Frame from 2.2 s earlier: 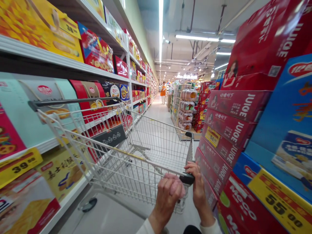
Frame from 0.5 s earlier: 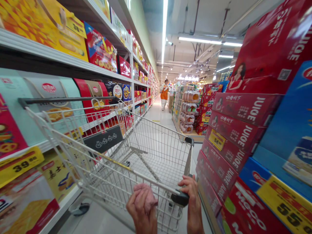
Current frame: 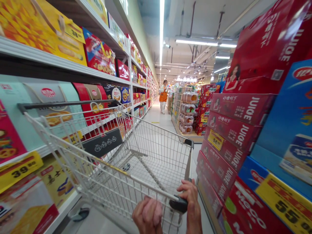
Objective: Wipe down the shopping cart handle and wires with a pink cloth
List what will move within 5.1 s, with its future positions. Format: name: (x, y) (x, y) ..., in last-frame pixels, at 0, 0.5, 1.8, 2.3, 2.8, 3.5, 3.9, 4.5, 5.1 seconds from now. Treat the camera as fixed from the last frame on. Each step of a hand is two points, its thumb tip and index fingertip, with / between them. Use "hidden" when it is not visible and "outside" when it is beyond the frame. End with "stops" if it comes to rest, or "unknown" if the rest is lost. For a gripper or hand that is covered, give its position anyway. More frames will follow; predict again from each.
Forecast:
pink cloth: (153, 211) (149, 208) (169, 208) (182, 203) (181, 198) (174, 207) (173, 206) (176, 201) (174, 201)
wire shopping cart: (125, 157) (124, 157) (127, 163) (132, 163) (140, 161) (133, 160) (132, 159) (134, 158) (136, 158)
left hand: (154, 212)/(153, 203) (151, 206)/(151, 201) (166, 209)/(172, 201) (183, 203)/(188, 200) (183, 199)/(188, 196) (178, 209)/(184, 207) (180, 213)/(185, 213) (177, 204)/(182, 203) (175, 204)/(179, 203)
right hand: (187, 199)/(178, 203) (188, 202)/(177, 203) (204, 198)/(184, 197) (204, 187)/(186, 187) (202, 181)/(187, 182) (203, 180)/(187, 180) (203, 179)/(188, 179) (204, 179)/(190, 180) (205, 183)/(191, 177)

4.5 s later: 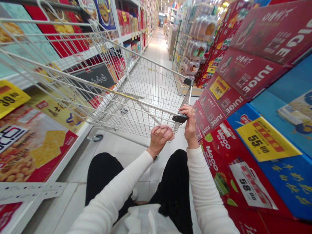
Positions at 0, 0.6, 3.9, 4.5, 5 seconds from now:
pink cloth: (165, 133) (163, 133) hidden (144, 126) (155, 118)
wire shopping cart: (121, 92) (123, 93) (109, 93) (110, 92) (112, 90)
right hand: (195, 116)/(180, 117) (195, 119)/(182, 116) (191, 122)/(182, 117) (189, 121)/(182, 117) (179, 118)/(176, 114)

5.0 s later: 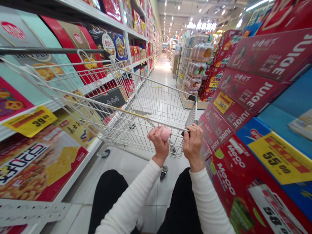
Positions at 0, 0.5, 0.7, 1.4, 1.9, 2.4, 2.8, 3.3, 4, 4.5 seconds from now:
pink cloth: (163, 133) (152, 128) (168, 132) (179, 125) (147, 112) (164, 117) (159, 125) (165, 137) (172, 131) (170, 129)
wire shopping cart: (127, 110) (127, 110) (126, 110) (125, 108) (122, 110) (117, 112) (121, 114) (125, 116) (128, 114) (128, 114)
left hand: (162, 135)/(161, 129) (152, 129)/(150, 123) (165, 132)/(173, 129) (176, 126)/(181, 120) (144, 116)/(149, 110) (169, 121)/(166, 115) (160, 127)/(167, 124) (163, 138)/(172, 135) (169, 134)/(177, 127) (165, 133)/(175, 128)
right hand: (186, 134)/(184, 129) (190, 134)/(185, 131) (188, 134)/(185, 131) (182, 133)/(178, 129) (182, 131)/(181, 125) (190, 129)/(188, 126) (195, 132)/(193, 125) (189, 139)/(193, 127) (186, 143)/(184, 130) (186, 143)/(184, 131)

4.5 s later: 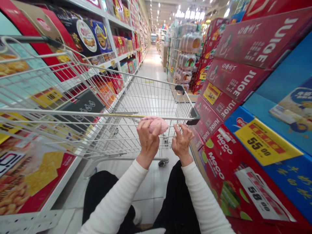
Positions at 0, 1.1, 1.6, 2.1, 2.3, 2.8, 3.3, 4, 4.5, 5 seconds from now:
pink cloth: (157, 125) (158, 139) (157, 140) (150, 135) (154, 139) (156, 138) (152, 145) (153, 150) (151, 150) (148, 149)
wire shopping cart: (111, 112) (113, 113) (114, 114) (115, 114) stops
left hand: (153, 129)/(162, 124) (154, 140)/(161, 135) (159, 144)/(165, 138) (152, 139)/(156, 133) (159, 141)/(162, 136) (159, 141)/(165, 136) (156, 144)/(159, 142) (155, 151)/(159, 149) (154, 152)/(158, 149) (151, 151)/(153, 150)
right hand: (176, 138)/(173, 125) (175, 139)/(172, 126) (175, 140)/(172, 127) (175, 141)/(173, 128) (174, 141)/(172, 127) (174, 141)/(172, 128) (174, 141)/(173, 127) (173, 147)/(172, 135) (171, 149)/(169, 136) (172, 150)/(169, 137)

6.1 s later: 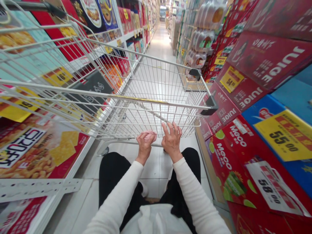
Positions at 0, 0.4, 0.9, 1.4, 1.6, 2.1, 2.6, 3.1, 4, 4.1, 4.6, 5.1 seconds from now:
pink cloth: (148, 136) (146, 131) (150, 129) (150, 127) (142, 117) (145, 116) (122, 99) (143, 101) (103, 102) (123, 106) (133, 107) (137, 110)
wire shopping cart: (124, 98) (124, 98) (124, 99) (122, 97) (121, 98) (115, 97) (111, 96) (108, 97) (110, 97) (112, 98) (115, 97) (117, 96)
left hand: (151, 137)/(154, 135) (145, 135)/(150, 129) (150, 132)/(155, 127) (148, 129)/(154, 124) (142, 123)/(145, 116) (145, 121)/(152, 116) (123, 113)/(127, 92) (136, 113)/(148, 97) (113, 114)/(109, 96) (123, 115)/(124, 99) (136, 113)/(144, 105) (140, 115)/(147, 108)
right hand: (167, 135)/(162, 124) (167, 136)/(162, 124) (168, 138)/(162, 125) (169, 139)/(162, 128) (169, 139)/(162, 128) (169, 136)/(167, 124) (169, 117)/(165, 108) (163, 116)/(159, 104) (163, 119)/(162, 100) (162, 121)/(162, 101) (164, 125)/(162, 110) (166, 126)/(162, 111)

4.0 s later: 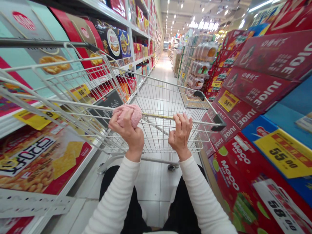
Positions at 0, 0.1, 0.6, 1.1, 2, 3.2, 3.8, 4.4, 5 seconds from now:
pink cloth: (128, 115) (143, 119) (151, 120) (153, 122) (157, 136) (156, 131) (156, 131) (157, 140) (156, 144)
wire shopping cart: (132, 111) (133, 112) (134, 111) (135, 111) (136, 110) stops
left hand: (133, 125)/(134, 110) (141, 126)/(145, 113) (152, 125)/(160, 119) (154, 127)/(161, 122) (159, 137)/(163, 136) (157, 135)/(162, 130) (155, 136)/(162, 130) (157, 142)/(161, 138) (156, 147)/(160, 144)
right hand: (173, 132)/(174, 115) (172, 133)/(174, 116) (173, 138)/(172, 124) (175, 139)/(172, 125) (176, 138)/(172, 125) (173, 149)/(170, 138) (174, 149)/(170, 138) (172, 154)/(170, 140) (171, 157)/(170, 145)

